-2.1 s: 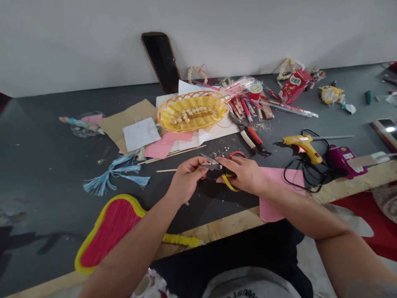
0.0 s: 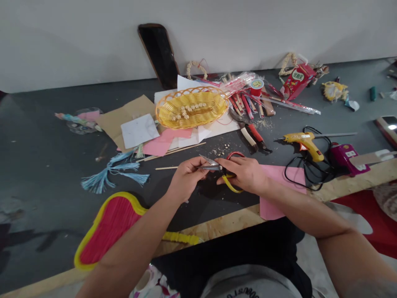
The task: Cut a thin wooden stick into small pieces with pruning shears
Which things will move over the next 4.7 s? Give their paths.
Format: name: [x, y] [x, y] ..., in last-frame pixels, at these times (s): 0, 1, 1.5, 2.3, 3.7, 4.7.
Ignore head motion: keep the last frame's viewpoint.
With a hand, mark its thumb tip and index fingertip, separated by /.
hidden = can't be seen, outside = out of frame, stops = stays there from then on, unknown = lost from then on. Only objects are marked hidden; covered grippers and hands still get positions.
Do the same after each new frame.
scissors with yellow and red handles: [225, 169] [225, 170] [224, 171] [243, 151] [251, 142] [239, 157]
short wooden stick piece: [207, 166] [208, 167] [208, 167] hidden hidden [216, 152]
left hand: [212, 168]/[210, 172] [213, 169]/[211, 173] [214, 172]/[212, 174] [209, 161]/[209, 163] [221, 148]/[224, 149] [217, 153]/[209, 151]
right hand: [216, 184]/[215, 161] [216, 184]/[215, 160] [218, 183]/[216, 163] [231, 156]/[233, 140] [240, 148]/[237, 136] [231, 161]/[230, 149]

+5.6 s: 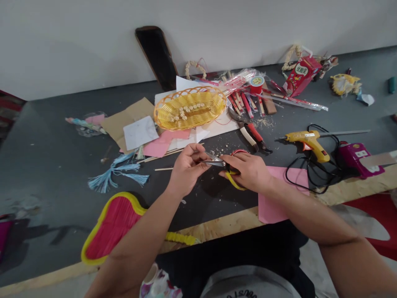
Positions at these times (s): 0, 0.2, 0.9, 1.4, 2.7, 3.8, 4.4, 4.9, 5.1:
scissors with yellow and red handles: [228, 166] [227, 167] [247, 146] [245, 150] [231, 164] [227, 166] [227, 166] [240, 154] [241, 151]
left hand: [214, 163]/[202, 152] [213, 164]/[200, 152] [212, 160]/[214, 158] [207, 152]/[211, 150] [210, 158]/[204, 156] [213, 161]/[203, 150] [214, 162]/[197, 150] [212, 160]/[209, 159] [213, 159]/[217, 158]
right hand: [219, 173]/[220, 159] [219, 175]/[220, 160] [235, 150]/[236, 140] [232, 154]/[233, 143] [223, 167]/[222, 158] [220, 170]/[221, 159] [221, 170]/[221, 160] [229, 157]/[230, 146] [232, 154]/[232, 144]

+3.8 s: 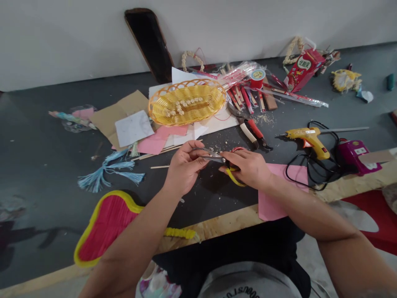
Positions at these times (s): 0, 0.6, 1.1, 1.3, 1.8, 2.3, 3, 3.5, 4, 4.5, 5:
scissors with yellow and red handles: [227, 163] [227, 163] [241, 152] [241, 148] [237, 150] [230, 161] [229, 161] [228, 163] [228, 162] [227, 163] [234, 154]
left hand: [213, 159]/[202, 147] [213, 159]/[195, 147] [211, 158]/[208, 157] [212, 156]/[216, 155] [216, 149]/[217, 151] [212, 151]/[211, 154] [213, 153]/[211, 155] [213, 154]/[212, 159] stops
right hand: [220, 168]/[220, 157] [220, 168]/[221, 158] [229, 154]/[230, 143] [232, 151]/[232, 141] [230, 153]/[229, 143] [219, 169]/[220, 155] [219, 169]/[220, 155] [218, 172]/[219, 155] [218, 170]/[220, 154] [219, 169]/[220, 156] [224, 160]/[226, 146]

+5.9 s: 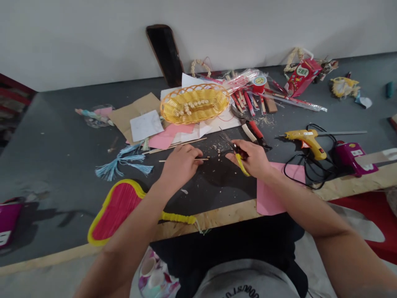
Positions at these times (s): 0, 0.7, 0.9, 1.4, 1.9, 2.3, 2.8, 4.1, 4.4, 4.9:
scissors with yellow and red handles: [237, 151] [232, 156] [230, 157] [228, 160] [228, 159] [227, 159] [226, 159] [226, 161] [226, 160] [276, 103]
thin wooden stick: [184, 161] hidden hidden hidden hidden hidden hidden hidden hidden [191, 154]
left hand: [198, 159]/[201, 159] [213, 149]/[217, 150] [211, 152]/[216, 153] [212, 154]/[214, 157] [210, 154]/[212, 154] [212, 156]/[215, 155] [213, 155]/[215, 155] [212, 156]/[215, 157] [209, 155]/[213, 155] [208, 149]/[210, 150]
right hand: [226, 155]/[227, 144] [221, 163]/[222, 148] [220, 165]/[220, 149] [218, 169]/[218, 153] [217, 170]/[219, 150] [215, 170]/[218, 152] [214, 171]/[217, 152] [214, 170]/[218, 152] [215, 168]/[217, 149] [267, 111]/[273, 104]

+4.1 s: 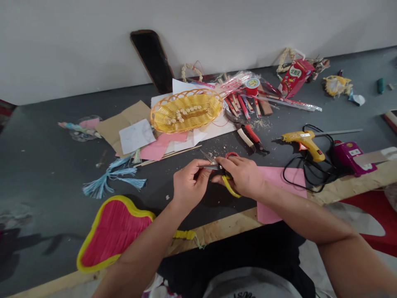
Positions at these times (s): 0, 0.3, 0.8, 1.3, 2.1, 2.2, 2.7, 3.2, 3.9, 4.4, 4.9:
scissors with yellow and red handles: [223, 171] [223, 170] [271, 107] [282, 104] stops
pruning shears with red and white handles: [244, 131] [244, 131] [244, 131] [244, 131] [262, 126] [262, 115] [231, 144] [223, 153] [221, 154] [221, 155] [221, 158]
thin wooden stick: hidden hidden [187, 166] [185, 165] [184, 166] [184, 166] [180, 158] [181, 166] [183, 167] [183, 170] [184, 173]
left hand: [208, 167]/[211, 167] [205, 165]/[209, 165] [203, 159]/[206, 159] [203, 158]/[206, 159] [202, 158]/[205, 158] [202, 157]/[205, 157] [192, 154]/[194, 153] [192, 157]/[193, 156] [195, 158]/[197, 158] [196, 159]/[198, 161] [198, 161]/[200, 167]
right hand: [211, 180]/[214, 160] [212, 178]/[213, 157] [262, 115]/[268, 107] [285, 102]/[286, 94] [250, 121]/[255, 126] [252, 125]/[256, 121] [240, 159]/[226, 147] [235, 167]/[221, 156] [234, 168]/[220, 157] [229, 166]/[222, 152] [231, 167]/[217, 144]

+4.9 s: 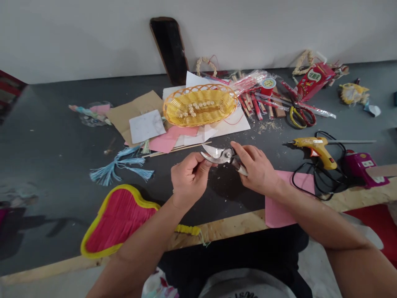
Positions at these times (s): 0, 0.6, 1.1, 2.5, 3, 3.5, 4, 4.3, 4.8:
right hand: [240, 166]/[230, 142] [243, 168]/[232, 138] [245, 165]/[231, 143] [245, 165]/[232, 140] [244, 165]/[231, 142] [246, 166]/[232, 140] [244, 165]/[235, 145] [247, 166]/[237, 158] [242, 165]/[235, 152]

